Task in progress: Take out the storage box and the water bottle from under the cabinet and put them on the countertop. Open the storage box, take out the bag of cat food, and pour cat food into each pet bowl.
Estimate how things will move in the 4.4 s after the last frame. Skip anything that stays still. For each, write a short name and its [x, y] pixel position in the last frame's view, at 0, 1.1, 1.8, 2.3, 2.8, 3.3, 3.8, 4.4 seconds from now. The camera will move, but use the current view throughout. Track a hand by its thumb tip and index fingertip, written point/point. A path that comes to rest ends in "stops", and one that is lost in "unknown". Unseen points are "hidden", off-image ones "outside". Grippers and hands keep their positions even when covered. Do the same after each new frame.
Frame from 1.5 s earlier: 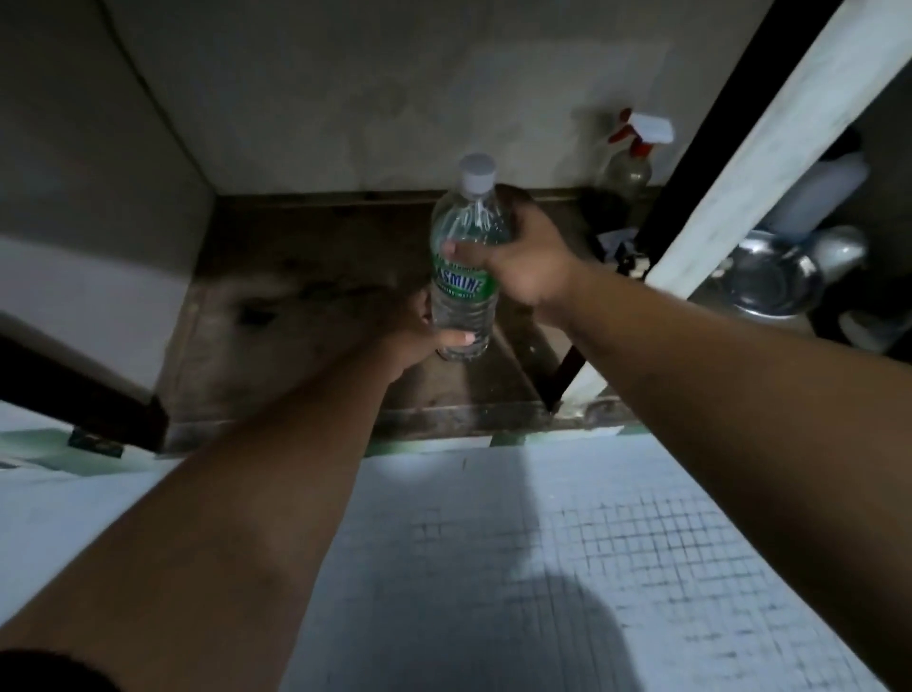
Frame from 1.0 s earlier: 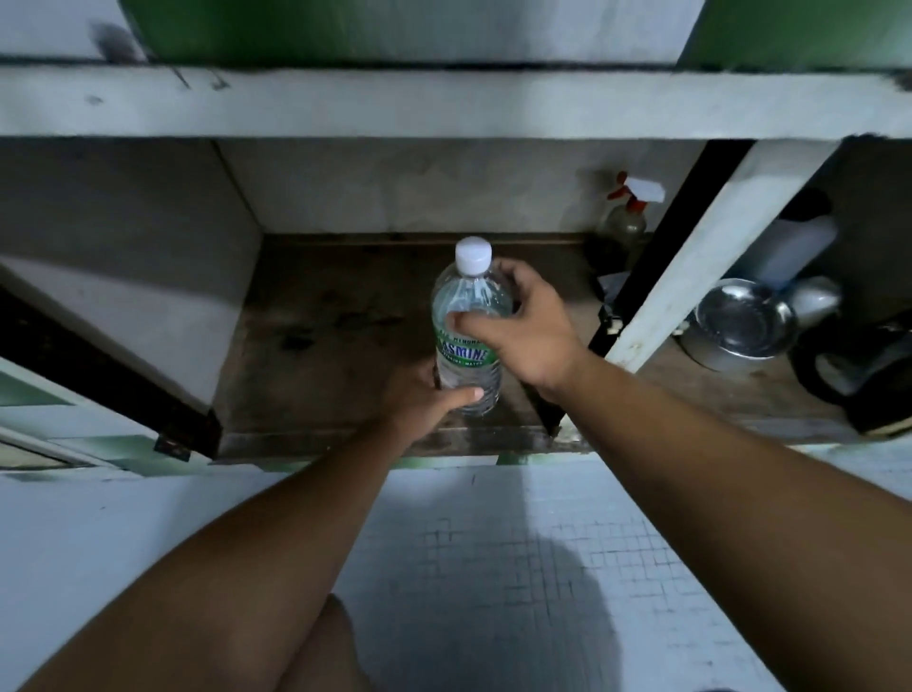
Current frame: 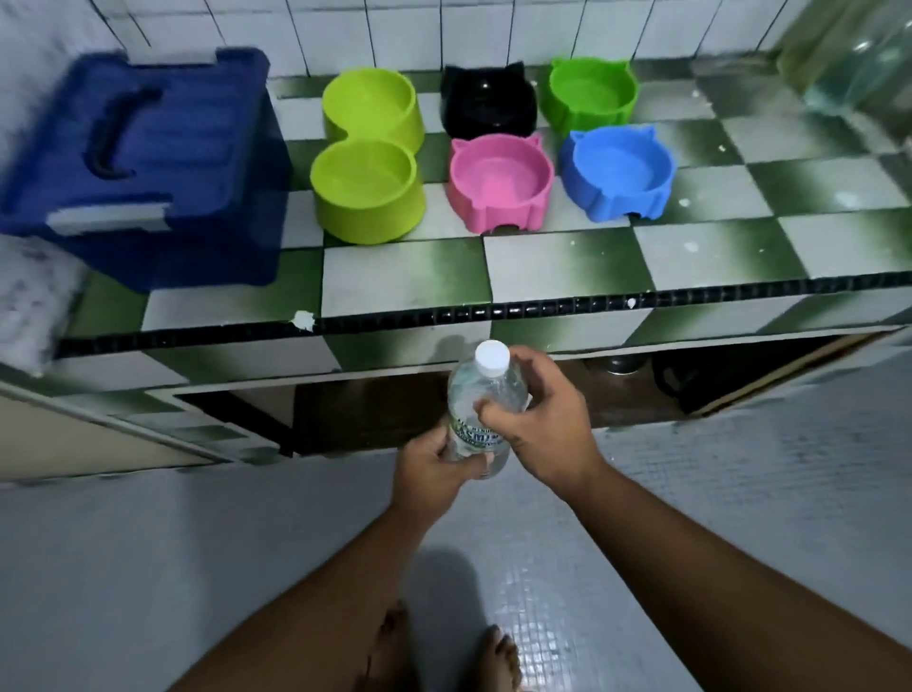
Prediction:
clear water bottle with green label: [482, 414] [782, 112] [740, 129] [770, 116] [794, 123] stops
left hand: [486, 461]/[475, 426] outside/[864, 58] [862, 88]/[832, 65] [829, 52]/[771, 18] outside outside outside [149, 48]/[146, 53]
right hand: [480, 409]/[496, 359] outside outside outside outside outside outside [177, 41]/[225, 48]

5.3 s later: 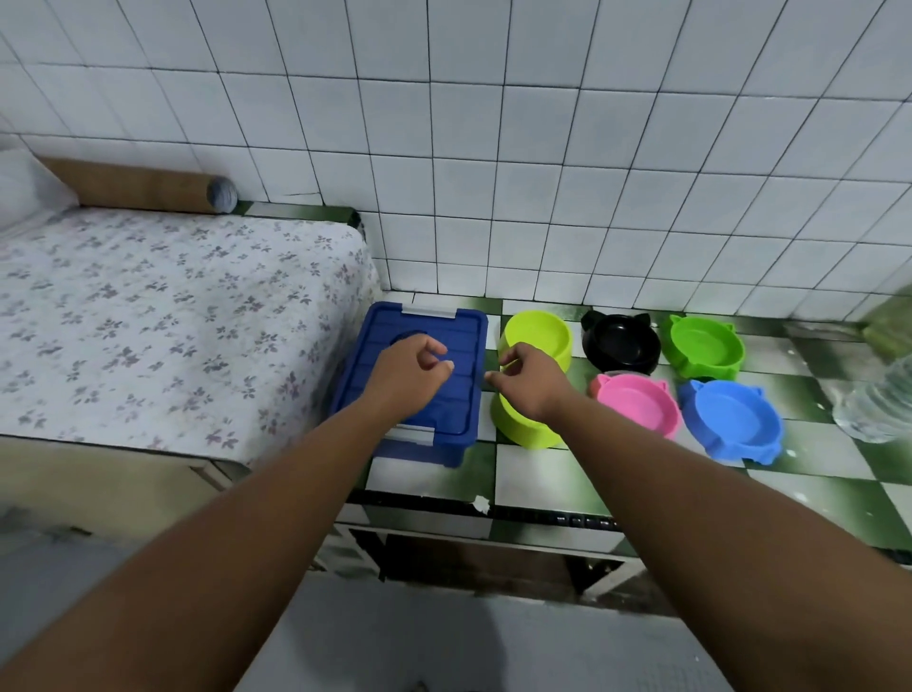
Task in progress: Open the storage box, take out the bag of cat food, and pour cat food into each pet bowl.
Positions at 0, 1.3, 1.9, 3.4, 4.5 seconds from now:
left hand: [448, 361]/[444, 356] [398, 437]/[399, 422] [393, 455]/[388, 434] [372, 437]/[378, 432] [350, 363]/[342, 363]
right hand: [488, 373]/[502, 368] [444, 312]/[442, 306] [450, 310]/[442, 305] [420, 300]/[434, 310] [481, 331]/[482, 339]

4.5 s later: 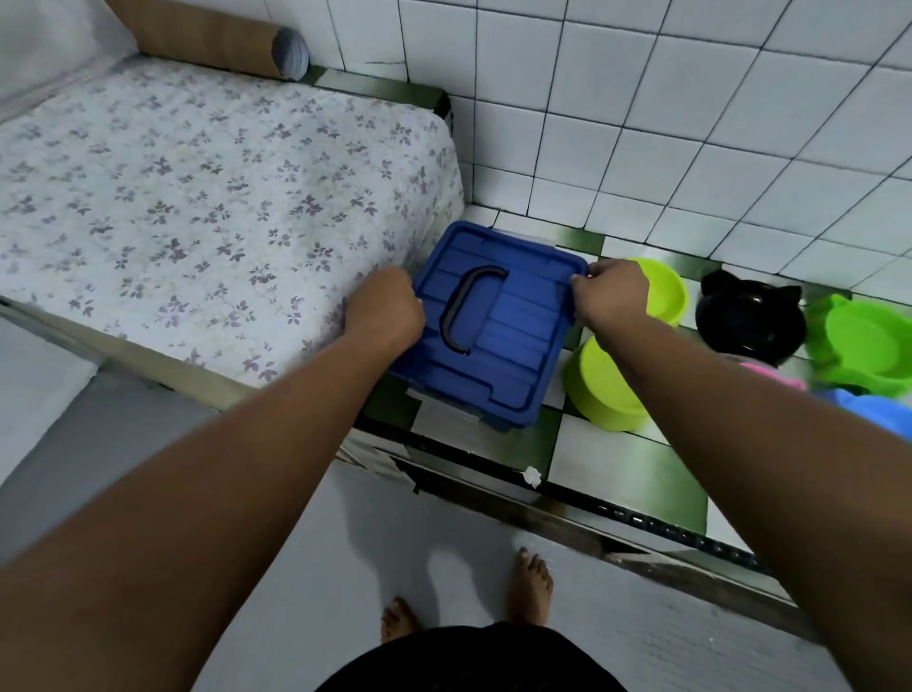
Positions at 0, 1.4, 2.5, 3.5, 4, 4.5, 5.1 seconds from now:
blue storage box lid with black handle: [489, 320] [309, 211] [249, 215] stops
light blue cat food bag: hidden [461, 344] [461, 344] [469, 342] [465, 343] [469, 319] [584, 138]
left hand: [412, 295]/[403, 293] [287, 199]/[240, 179] [404, 231]/[400, 225] [445, 320]/[484, 291] [434, 316]/[438, 311] [424, 282]/[428, 273] [533, 203]/[515, 103]
right hand: [575, 280]/[574, 290] [390, 214]/[420, 204] [507, 234]/[508, 232] [500, 355]/[505, 328] [505, 350]/[513, 336] [512, 317]/[517, 311] [676, 136]/[721, 110]

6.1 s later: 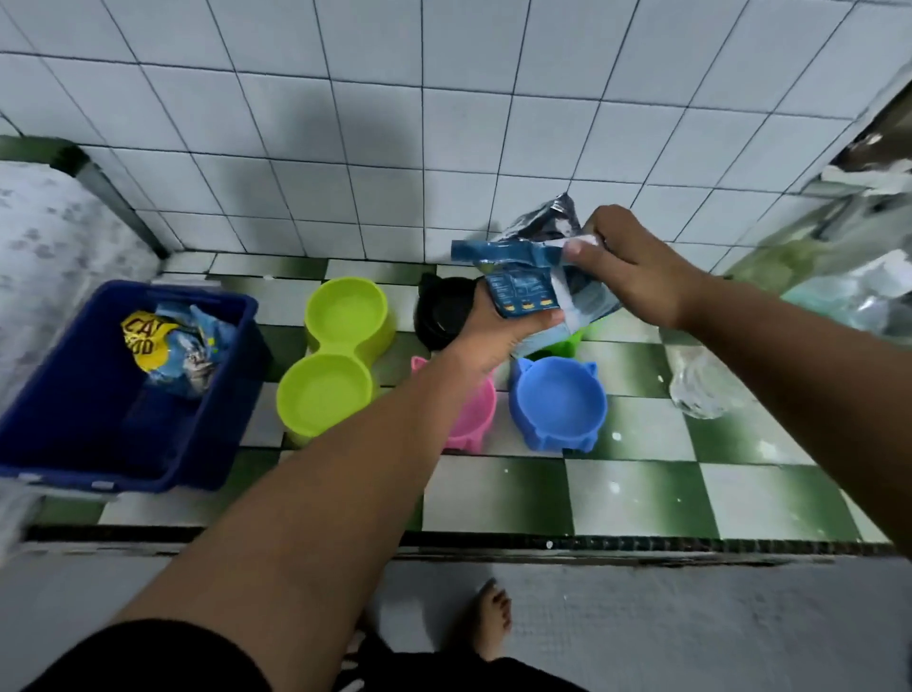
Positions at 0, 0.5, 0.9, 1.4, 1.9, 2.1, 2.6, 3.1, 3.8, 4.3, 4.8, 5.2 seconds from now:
light blue cat food bag: [549, 278] [555, 278] [550, 278] [548, 279] [539, 281] [538, 279] [539, 269] [536, 272] [529, 272] [527, 276] stops
left hand: [560, 321]/[514, 285] [567, 293]/[553, 285] [557, 279]/[549, 289] [544, 282]/[552, 296] [538, 281]/[548, 297] [539, 281]/[548, 294] [553, 258]/[552, 278] [538, 267]/[553, 284] [536, 258]/[547, 276] [522, 270]/[542, 284] [513, 269]/[548, 286] [518, 272]/[548, 289]
right hand: [565, 244]/[592, 260] [552, 222]/[575, 232] [527, 219]/[556, 229] [509, 229]/[533, 229] [501, 235]/[524, 233] [501, 237]/[522, 233] [502, 234]/[523, 226] [493, 238]/[513, 229] [488, 244]/[509, 231] [484, 244]/[505, 232] [483, 254]/[503, 240] [489, 252]/[508, 241]

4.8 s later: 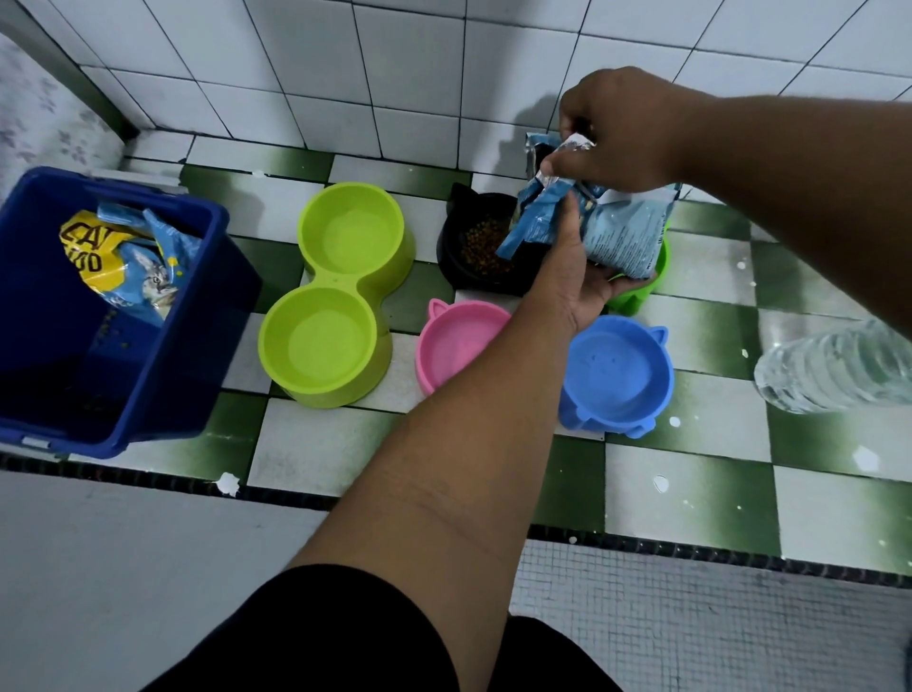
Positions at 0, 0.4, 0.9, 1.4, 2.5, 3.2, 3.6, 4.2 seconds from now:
light blue cat food bag: [604, 211] [603, 213] [621, 199] [738, 201] [745, 233] [749, 235] [746, 236] [769, 246]
left hand: [579, 191]/[622, 218] [586, 195]/[621, 222] [608, 175]/[616, 217] [732, 176]/[722, 213] [712, 205]/[753, 243] [729, 202]/[759, 238] [724, 203]/[747, 245] [744, 222]/[753, 256]
right hand: [541, 165]/[573, 146] [551, 163]/[582, 148] [597, 140]/[634, 136] [732, 138]/[777, 128] [685, 173]/[718, 156] [686, 174]/[719, 158] [695, 174]/[730, 160] [770, 173]/[804, 172]

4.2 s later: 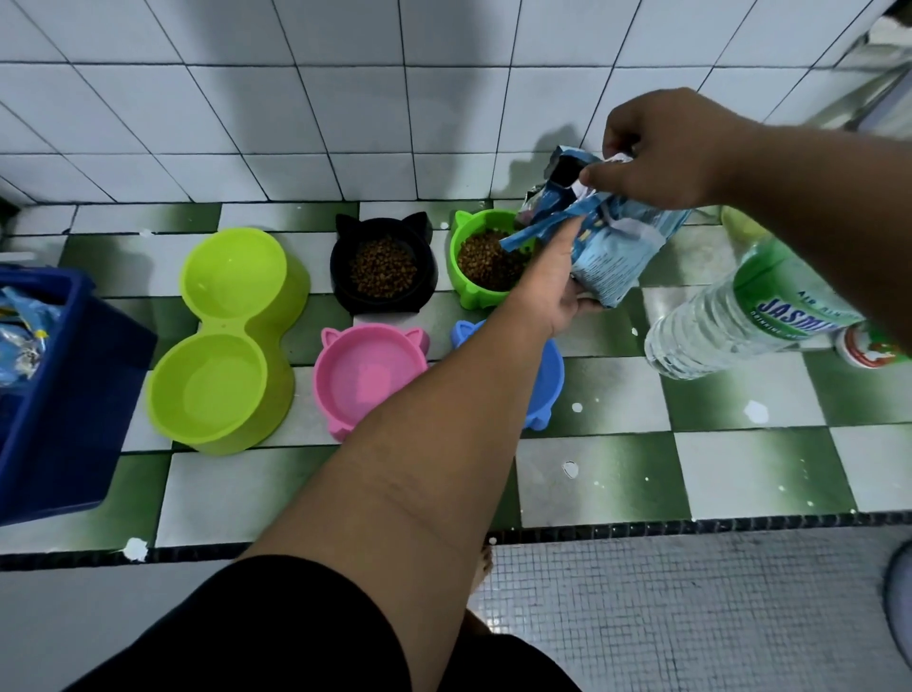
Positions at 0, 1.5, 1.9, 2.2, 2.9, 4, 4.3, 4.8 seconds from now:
light blue cat food bag: [610, 231] [455, 376] [456, 374] [453, 369] [453, 368] [583, 347] [612, 385] [621, 384]
left hand: [589, 213]/[610, 242] [419, 347]/[481, 353] [418, 342]/[482, 351] [420, 337]/[479, 346] [423, 338]/[477, 346] [551, 312]/[585, 328] [584, 341]/[619, 361] [596, 359]/[625, 356]
right hand: [581, 168]/[612, 163] [351, 353]/[377, 327] [355, 348]/[380, 322] [355, 347]/[377, 321] [365, 344]/[389, 325] [519, 301]/[554, 286] [545, 344]/[572, 331] [537, 345]/[557, 325]

